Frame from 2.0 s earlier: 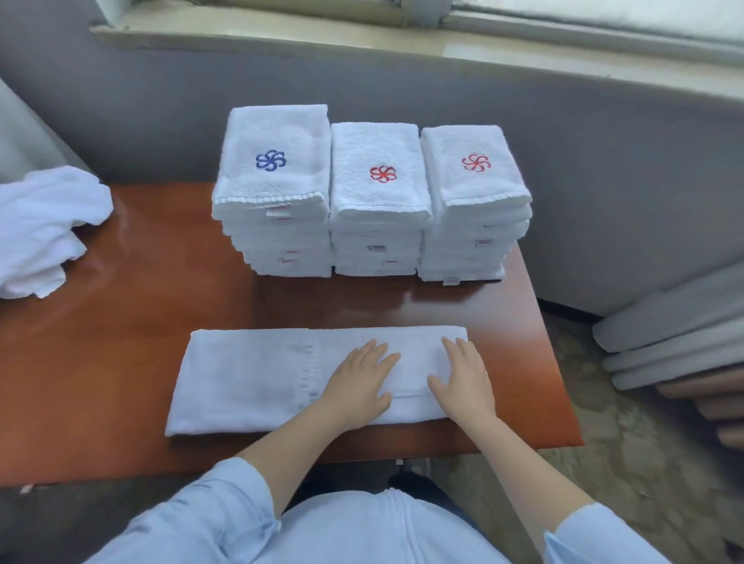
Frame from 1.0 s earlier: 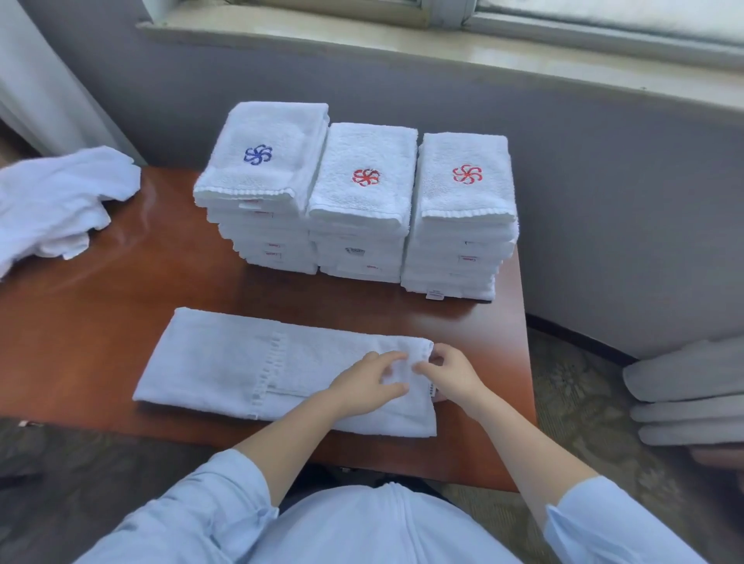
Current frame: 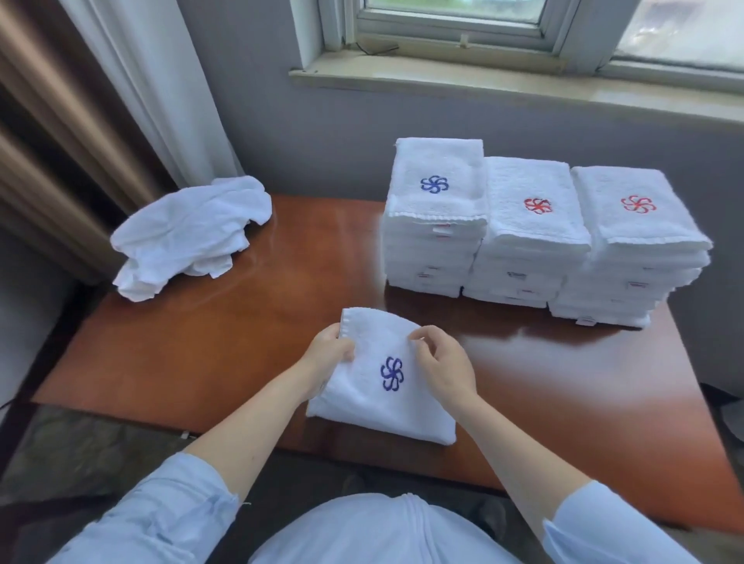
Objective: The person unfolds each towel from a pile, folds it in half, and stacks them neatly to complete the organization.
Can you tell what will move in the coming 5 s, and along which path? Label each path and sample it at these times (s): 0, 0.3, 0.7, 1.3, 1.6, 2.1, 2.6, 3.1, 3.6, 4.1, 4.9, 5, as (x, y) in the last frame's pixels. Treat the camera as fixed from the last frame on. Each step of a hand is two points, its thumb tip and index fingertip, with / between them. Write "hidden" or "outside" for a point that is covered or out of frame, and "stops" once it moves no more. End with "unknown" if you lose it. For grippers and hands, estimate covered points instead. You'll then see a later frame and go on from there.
white towel with blue flower logo: (381, 378) (378, 380) (381, 383) (382, 385) (386, 385) (426, 397) (419, 402) (427, 402) (514, 330) (575, 201) (520, 198) (524, 195)
left hand: (350, 357)/(361, 344) (322, 359)/(331, 342) (370, 375)/(380, 333) (318, 414)/(376, 339) (365, 394)/(378, 344) (381, 390)/(395, 379) (371, 386)/(390, 371) (377, 408)/(403, 363) (448, 351)/(488, 285) (523, 222)/(556, 147) (496, 206)/(499, 172) (499, 199)/(502, 173)
right hand: (421, 340)/(409, 343) (400, 375)/(393, 355) (391, 391)/(404, 346) (409, 436)/(404, 352) (412, 402)/(421, 358) (454, 411)/(489, 389) (445, 429)/(474, 383) (452, 442)/(474, 384) (555, 391)/(580, 315) (649, 245)/(662, 160) (576, 208)/(571, 172) (580, 207)/(568, 184)

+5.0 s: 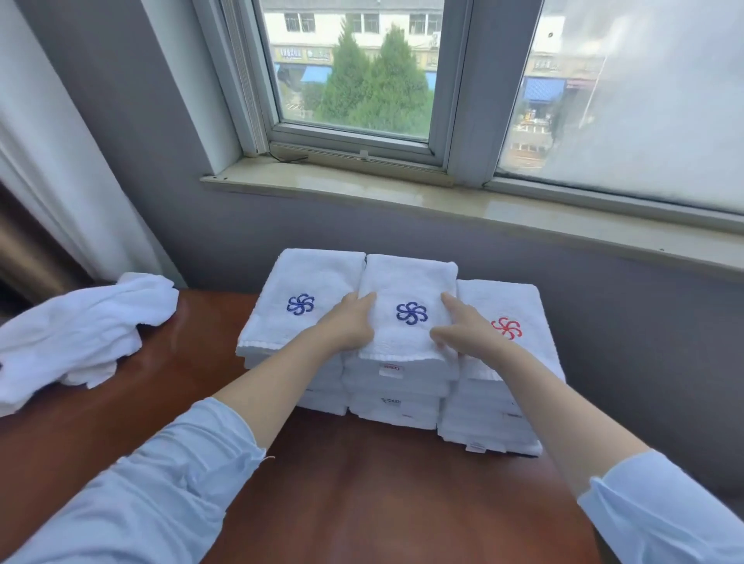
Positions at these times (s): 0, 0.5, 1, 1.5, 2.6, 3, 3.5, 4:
white towel with red flower logo: (79, 329) (79, 329) (79, 329) (79, 329) (55, 340) (15, 355) (2, 355) (35, 401)
left hand: (361, 325)/(373, 293) (263, 347)/(275, 310) (25, 396)/(36, 358) outside (42, 337)/(46, 343) outside/(1, 294) outside outside
right hand: (438, 336)/(437, 306) (322, 327)/(305, 293) (106, 363)/(87, 331) (47, 309)/(41, 283) (92, 328)/(94, 300) (80, 283)/(91, 281) (20, 286)/(34, 276) (67, 323)/(86, 319)

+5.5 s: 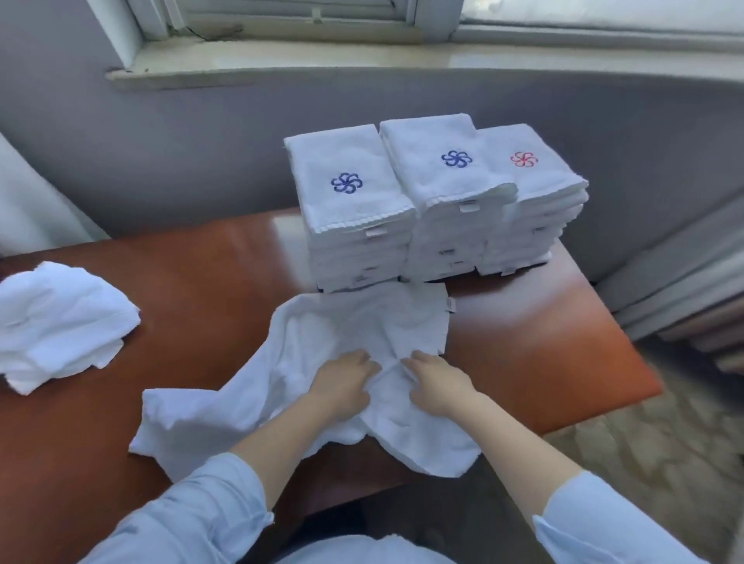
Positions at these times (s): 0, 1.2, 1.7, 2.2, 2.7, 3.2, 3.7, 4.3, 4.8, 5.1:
white towel with red flower logo: (337, 372) (416, 370) (455, 369) (465, 356) (440, 362) (414, 377) (410, 386) (410, 392) (403, 383) (405, 392)
left hand: (365, 388)/(379, 365) (498, 397)/(497, 337) (495, 358)/(489, 339) (353, 412)/(345, 384) (268, 390)/(265, 366) (250, 355)/(255, 336) (272, 460)/(253, 464) (263, 414)/(266, 395) (209, 346)/(219, 343) (194, 349)/(203, 349)
right hand: (419, 388)/(403, 360) (543, 371)/(525, 330) (542, 342)/(522, 319) (408, 388)/(382, 359) (345, 397)/(330, 372) (326, 418)/(315, 415) (343, 426)/(330, 440) (333, 379)/(317, 357) (351, 335)/(340, 328) (342, 322)/(342, 321)

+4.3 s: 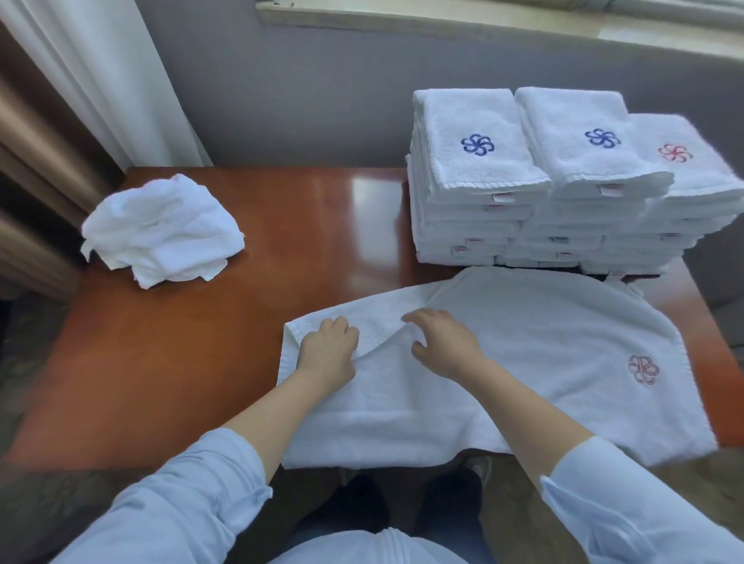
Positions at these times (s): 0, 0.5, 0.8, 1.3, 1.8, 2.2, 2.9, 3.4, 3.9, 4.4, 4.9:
white towel with red flower logo: (494, 372) (492, 361) (499, 369) (501, 391) (501, 390) (473, 382) (435, 381) (455, 375) (477, 374) (494, 376) (478, 382)
left hand: (344, 357)/(349, 341) (315, 279)/(323, 279) (302, 278)/(310, 281) (297, 346)/(303, 352) (355, 374)/(364, 344) (342, 366)/(347, 328) (422, 332)/(424, 304) (532, 317)/(511, 293) (545, 324)/(531, 295) (548, 326)/(555, 320) (564, 366)/(576, 361)
right hand: (418, 340)/(404, 316) (443, 303)/(431, 293) (445, 286)/(444, 284) (422, 363)/(421, 358) (443, 371)/(434, 350) (402, 363)/(394, 328) (485, 333)/(474, 310) (600, 306)/(579, 305) (596, 304)/(554, 276) (611, 305)/(595, 305) (640, 353)/(614, 349)

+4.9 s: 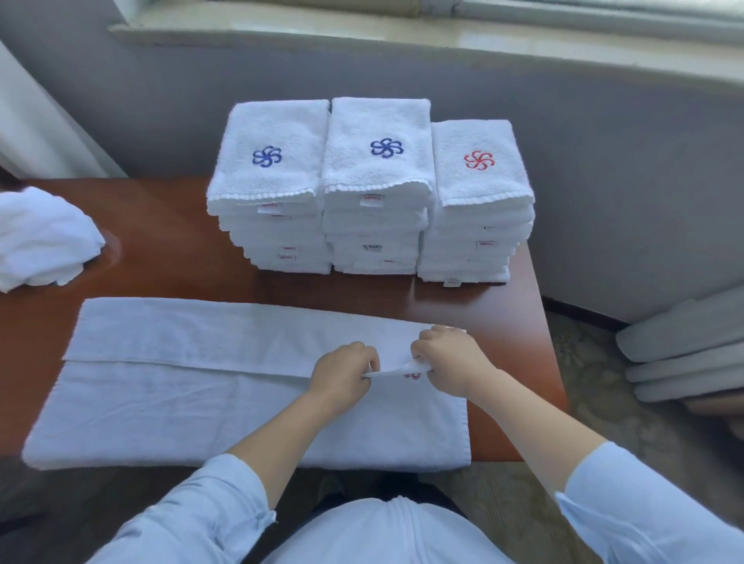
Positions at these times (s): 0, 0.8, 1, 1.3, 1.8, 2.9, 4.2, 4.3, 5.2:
white towel with red flower logo: (256, 387) (268, 383) (277, 375) (282, 372) (287, 379) (293, 356) (322, 337) (320, 337) (253, 341)
left hand: (360, 373)/(375, 369) (381, 353)/(372, 312) (388, 339)/(379, 298) (387, 337)/(380, 297) (396, 451)/(393, 392) (367, 334)/(367, 337) (228, 368)/(221, 350) (194, 383)/(192, 362) (97, 419)/(116, 398)
right hand: (435, 362)/(417, 357) (407, 367)/(405, 326) (412, 352)/(410, 312) (419, 347)/(415, 307) (438, 425)/(431, 389) (471, 340)/(465, 340) (308, 341)/(293, 341) (275, 349)/(262, 348) (150, 383)/(153, 379)

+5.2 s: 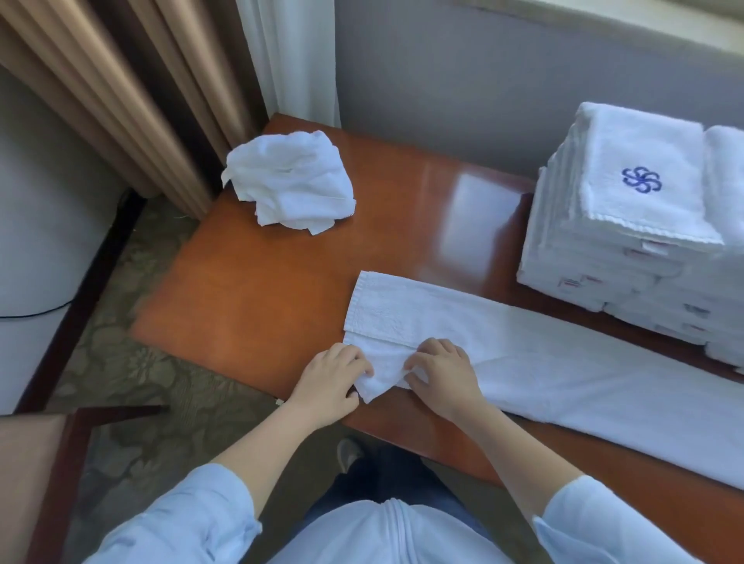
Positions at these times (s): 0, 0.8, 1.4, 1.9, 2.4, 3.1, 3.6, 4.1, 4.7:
white towel with red flower logo: (546, 372) (557, 360) (540, 359) (537, 356) (539, 365) (593, 382) (610, 388) (599, 384) (491, 364)
left hand: (355, 388)/(371, 372) (359, 293)/(354, 297) (366, 296)/(357, 286) (375, 287)/(369, 249) (400, 273)/(409, 250) (498, 328)/(501, 314) (527, 358)/(529, 322) (525, 401)/(526, 325) (415, 378)/(434, 304)
right hand: (408, 371)/(404, 365) (417, 293)/(411, 288) (415, 327)/(408, 312) (344, 301)/(374, 287) (409, 318)/(417, 286) (536, 365)/(543, 321) (572, 377)/(592, 336) (543, 396)/(557, 341) (440, 374)/(461, 322)

